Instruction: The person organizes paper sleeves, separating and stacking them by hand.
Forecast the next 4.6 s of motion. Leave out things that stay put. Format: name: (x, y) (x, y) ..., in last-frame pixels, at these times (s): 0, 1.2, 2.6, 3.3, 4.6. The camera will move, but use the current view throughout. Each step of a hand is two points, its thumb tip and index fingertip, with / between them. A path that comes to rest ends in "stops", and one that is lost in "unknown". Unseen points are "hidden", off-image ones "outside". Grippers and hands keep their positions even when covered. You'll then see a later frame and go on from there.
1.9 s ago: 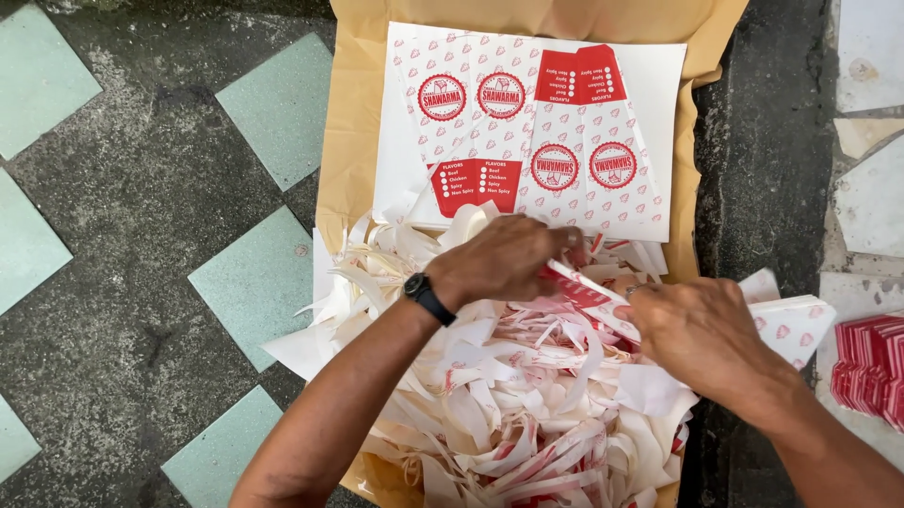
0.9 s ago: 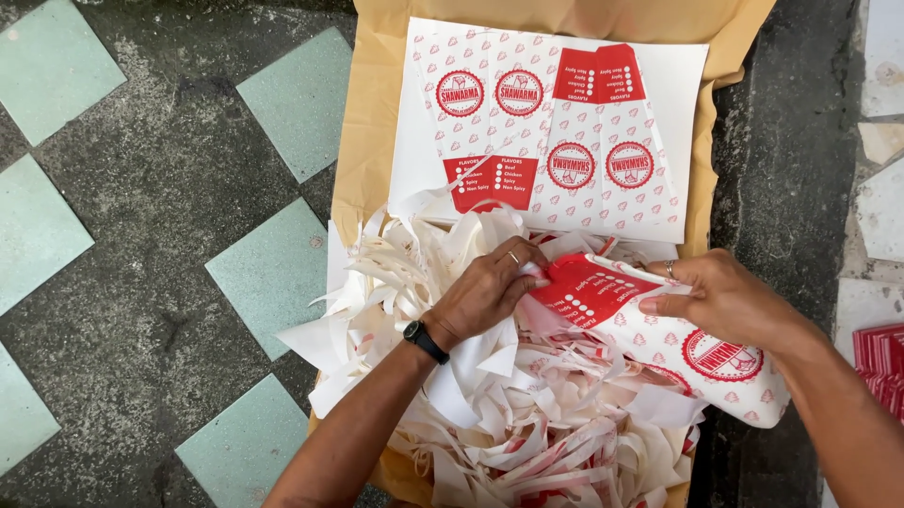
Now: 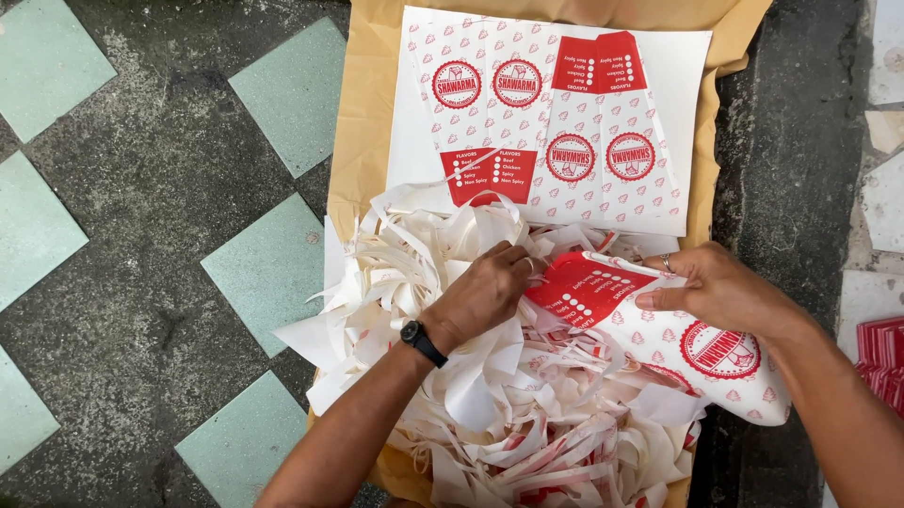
bundle of trimmed shawarma sleeves: (664, 332) (726, 281) (839, 229) (584, 321) (554, 256)
bunch of red and white paper offcuts: (494, 219) (513, 246) (490, 238) (522, 222) (522, 222)
left hand: (521, 274)/(542, 276) (618, 281)/(615, 261) (514, 278)/(521, 278) (543, 310)/(538, 295) (496, 250)/(479, 220)
right hand: (637, 304)/(627, 294) (759, 279)/(773, 248) (866, 223)/(868, 172) (616, 285)/(611, 268) (631, 248)/(641, 222)

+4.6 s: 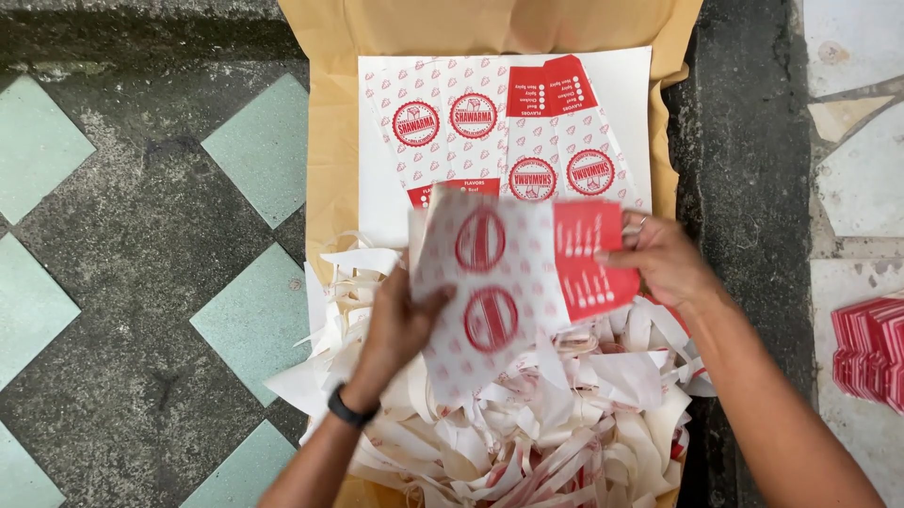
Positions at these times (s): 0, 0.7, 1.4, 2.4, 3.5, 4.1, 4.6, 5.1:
bundle of trimmed shawarma sleeves: (516, 279) (495, 139) (510, 137) (501, 108) (595, 186) (638, 174) outside outside
left hand: (454, 283)/(437, 255) (452, 140)/(430, 105) (462, 143)/(451, 124) (437, 96)/(425, 106) (607, 188)/(592, 144) (632, 190)/(625, 143) outside outside
right hand: (592, 262)/(599, 235) (549, 169)/(569, 143) (562, 156)/(580, 137) (579, 127)/(586, 126) (640, 227)/(629, 211) (664, 234)/(674, 219) outside outside

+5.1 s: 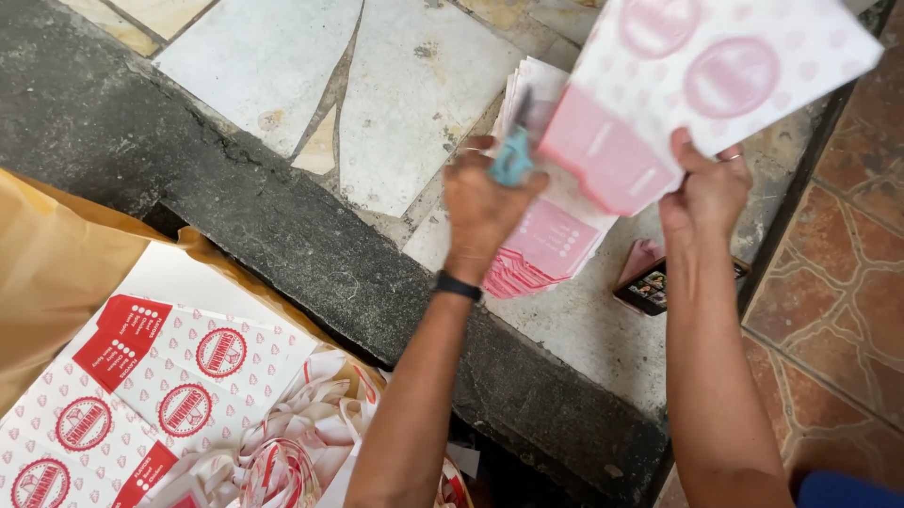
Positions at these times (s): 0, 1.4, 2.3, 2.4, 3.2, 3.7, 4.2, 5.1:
bundle of trimmed shawarma sleeves: (692, 92) (466, 213) hidden hidden hidden hidden hidden hidden
teal-handled scissors: (514, 141) (488, 225) hidden hidden hidden hidden hidden hidden
bundle of untrimmed printed sleeve sheets: (169, 364) (169, 364) (169, 364) (172, 365) (88, 412) (98, 402) (86, 417) (58, 421)
bunch of red and white paper offcuts: (184, 494) (184, 494) (267, 503) outside outside stops
left hand: (546, 184)/(496, 149) (422, 250)/(403, 212) (280, 496)/(277, 477) (282, 494)/(267, 478) (216, 395)/(189, 375) (234, 397)/(217, 374) (249, 405)/(238, 387) (129, 434)/(125, 430)
right hand: (672, 135)/(704, 120) (451, 180)/(452, 170) (289, 323)/(297, 293) (289, 324)/(291, 301) (193, 364)/(200, 345) (214, 334)/(216, 324) (194, 367)/(197, 358) (164, 430)/(132, 398)

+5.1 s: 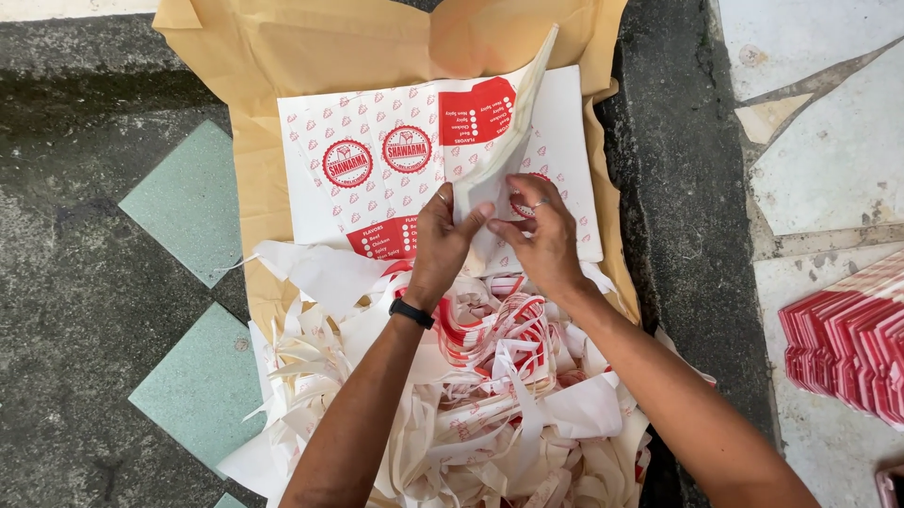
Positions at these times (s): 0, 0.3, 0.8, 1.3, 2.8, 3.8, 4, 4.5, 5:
bundle of untrimmed printed sleeve sheets: (501, 152) (468, 148) (473, 138) stops
left hand: (493, 204)/(480, 196) (454, 218)/(418, 201) (435, 238)/(429, 220) (455, 242)/(455, 228) (457, 235)/(441, 237) (456, 234)/(444, 247) (454, 242)/(452, 249) (471, 214)/(455, 220) (486, 210)/(474, 215)
right hand: (495, 222)/(509, 178) (468, 242)/(469, 194) (451, 235)/(472, 188) (477, 219)/(476, 176) (478, 232)/(471, 192) (485, 231)/(472, 196) (490, 232)/(475, 200) (489, 230)/(481, 200) (500, 217)/(496, 195)

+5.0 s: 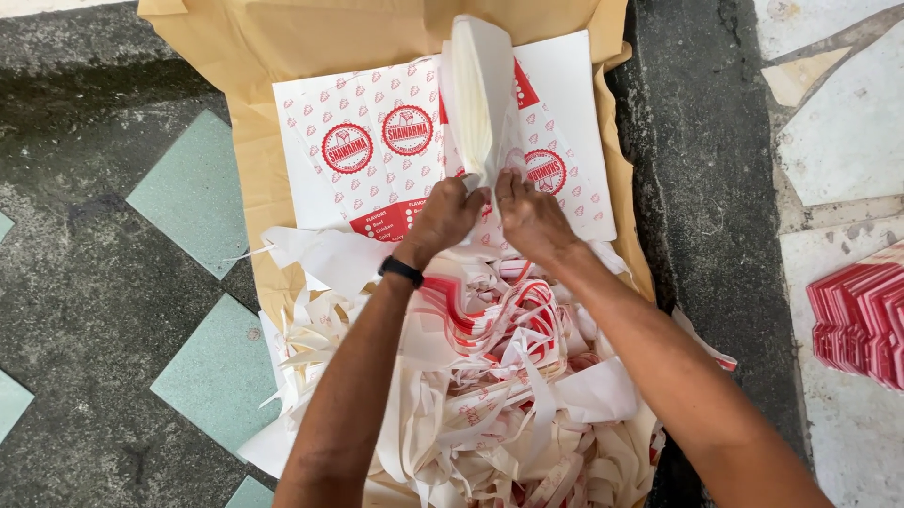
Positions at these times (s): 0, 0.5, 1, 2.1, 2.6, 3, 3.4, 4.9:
bundle of untrimmed printed sleeve sheets: (477, 113) (470, 118) (459, 123) (458, 122) (459, 124) (462, 120) (460, 121) (484, 117)
left hand: (491, 190)/(479, 195) (521, 165)/(449, 165) (505, 176)/(477, 182) (484, 184)/(458, 162) (487, 180)/(471, 161) (493, 182)/(472, 167) (487, 183)/(476, 169) (526, 159)/(481, 128)
right hand: (505, 196)/(501, 173) (510, 211)/(502, 181) (492, 222)/(495, 186) (507, 231)/(501, 186) (508, 212)/(500, 185) (508, 223)/(508, 179) (505, 218)/(503, 180) (526, 211)/(535, 181)

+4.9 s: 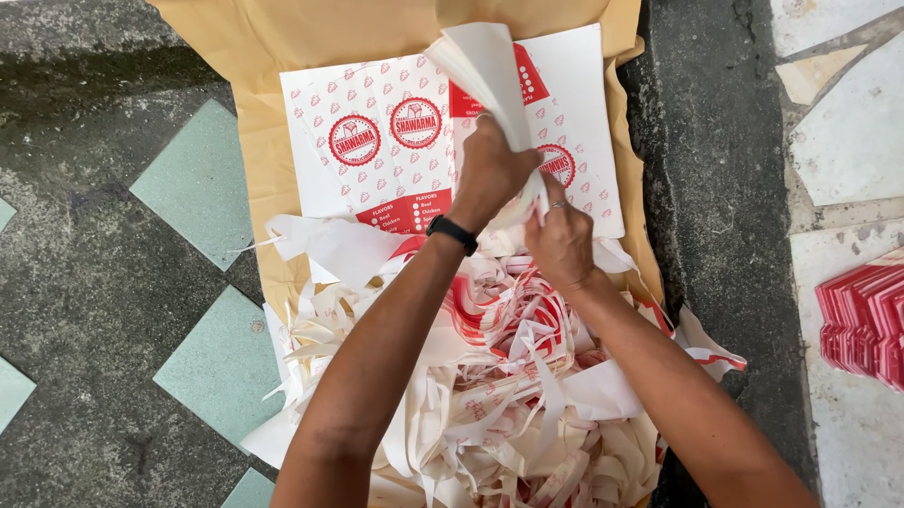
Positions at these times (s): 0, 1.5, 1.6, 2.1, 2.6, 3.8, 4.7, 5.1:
bundle of untrimmed printed sleeve sheets: (494, 113) (511, 100) (515, 102) (498, 111) (522, 106) (438, 121) (449, 147) (449, 148)
left hand: (537, 156)/(492, 123) (518, 175)/(522, 158) (516, 178)/(521, 154) (498, 181)/(495, 157) (529, 161)/(523, 142) (487, 139)/(454, 137) (475, 188)/(461, 166) (482, 179)/(467, 171)
right hand: (535, 208)/(545, 178) (541, 198)/(523, 185) (542, 200)/(524, 187) (558, 213)/(558, 193) (518, 182)/(563, 140) (508, 181)/(510, 163) (491, 187)/(485, 153) (503, 176)/(495, 165)

